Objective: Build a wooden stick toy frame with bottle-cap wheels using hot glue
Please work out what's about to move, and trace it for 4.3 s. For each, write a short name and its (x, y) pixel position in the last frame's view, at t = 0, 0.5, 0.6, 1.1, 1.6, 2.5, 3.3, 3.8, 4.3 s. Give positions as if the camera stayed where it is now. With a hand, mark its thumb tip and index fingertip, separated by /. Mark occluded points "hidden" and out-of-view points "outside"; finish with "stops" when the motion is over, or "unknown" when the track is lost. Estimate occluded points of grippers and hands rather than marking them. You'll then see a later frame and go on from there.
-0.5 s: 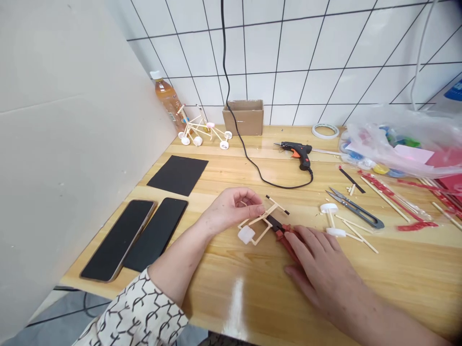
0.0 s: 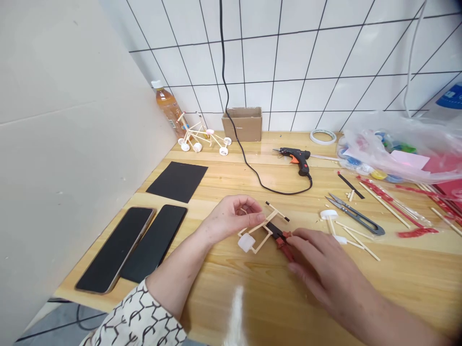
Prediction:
wooden stick frame with handlebar and bottle-cap wheel: (259, 228) (255, 231) (254, 231) (252, 233) (250, 231) (257, 233) stops
red-handled pliers: (286, 243) (296, 248) stops
left hand: (269, 217)/(262, 214) (269, 219)/(263, 210) (269, 219)/(264, 210) (266, 224)/(267, 215) (253, 202)/(257, 214) (251, 223)/(265, 223) (251, 226)/(269, 223) (254, 227)/(267, 220) (255, 221)/(263, 218)
right hand: (296, 259)/(284, 244) (270, 213)/(263, 215) (269, 214)/(260, 217) (264, 215)/(259, 222) (263, 218)/(257, 224) (266, 219)/(260, 220) stops

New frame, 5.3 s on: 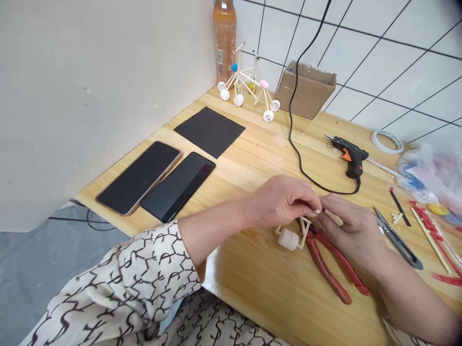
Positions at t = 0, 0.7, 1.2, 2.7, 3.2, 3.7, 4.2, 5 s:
wooden stick frame with handlebar and bottle-cap wheel: (297, 229) (308, 226) (320, 225) (321, 225) (320, 225) stops
red-handled pliers: (324, 250) (319, 244) (315, 242) (314, 241) stops
right hand: (316, 211)/(307, 212) (338, 281)/(330, 253) (341, 280)/(329, 253) (335, 277)/(324, 246) (333, 276)/(323, 245) (333, 276)/(323, 246) (327, 277)/(321, 249) (328, 276)/(322, 249)

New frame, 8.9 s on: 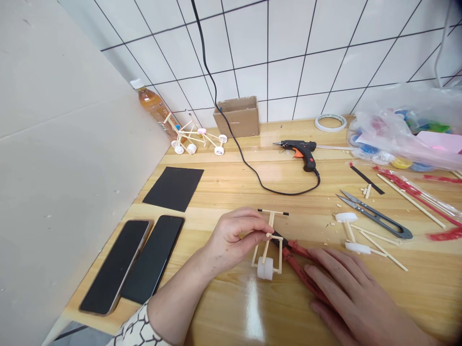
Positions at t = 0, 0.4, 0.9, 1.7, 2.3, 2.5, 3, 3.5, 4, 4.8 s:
red-handled pliers: (295, 255) (295, 255) (295, 255) (298, 256) (300, 257) (299, 255) (299, 253) (301, 245) stops
left hand: (269, 233)/(276, 235) (269, 233)/(276, 235) (271, 235)/(277, 233) (258, 229)/(259, 232) (257, 238)/(255, 245) (254, 236)/(249, 245) (250, 243)/(248, 252) (248, 242)/(252, 248) (250, 243)/(255, 246) (253, 240)/(247, 249)
right hand: (315, 294)/(298, 263) (316, 293)/(297, 262) (316, 293)/(297, 262) (325, 296)/(299, 265) (324, 300)/(307, 284) (322, 299)/(311, 288) (324, 289)/(311, 281) (324, 274)/(314, 267) (322, 270)/(315, 262) (341, 269)/(331, 253)

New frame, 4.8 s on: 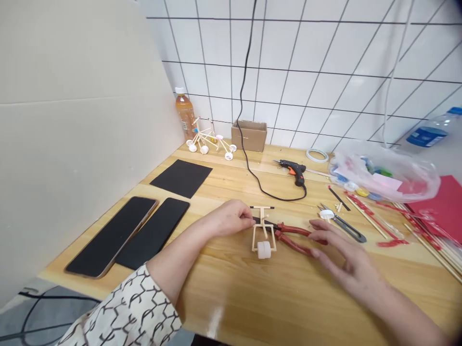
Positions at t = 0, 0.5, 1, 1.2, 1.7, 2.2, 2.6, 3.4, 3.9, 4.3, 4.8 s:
left hand: (254, 223)/(248, 232) (261, 213)/(253, 222) (264, 210)/(255, 218) (262, 210)/(254, 217) (264, 209)/(255, 215) (263, 207)/(254, 213) (258, 205)/(252, 212) stops
right hand: (318, 249)/(312, 239) (360, 230)/(358, 236) (365, 240)/(362, 245) (368, 237)/(365, 241) (363, 243)/(357, 247) (356, 244)/(351, 247) (350, 243)/(347, 242) (349, 244)/(347, 244) (351, 244)/(347, 246) (351, 243)/(348, 248) (347, 242)/(350, 250)

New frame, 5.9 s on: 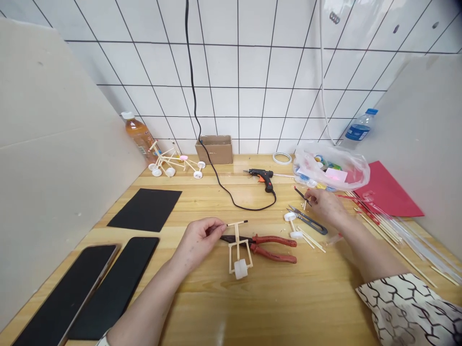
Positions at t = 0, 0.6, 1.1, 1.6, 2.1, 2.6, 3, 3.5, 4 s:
bunch of short wooden stick pieces: (305, 203) (313, 203) hidden hidden hidden hidden (313, 232) (281, 278) (274, 288)
left hand: (227, 227)/(227, 233) (228, 227)/(228, 231) (228, 228)/(228, 231) (228, 228)/(228, 231) (229, 228)/(228, 232) (229, 229)/(228, 231) (216, 219)/(215, 219) (276, 294)/(282, 277) (284, 293)/(284, 284)
right hand: (313, 203)/(305, 202) (315, 207)/(312, 209) (314, 212)/(311, 212) (316, 234)/(314, 238) (315, 236)/(313, 241) (314, 238)/(310, 242) (314, 239)/(316, 245) (281, 285)/(280, 294) (277, 291)/(266, 291)

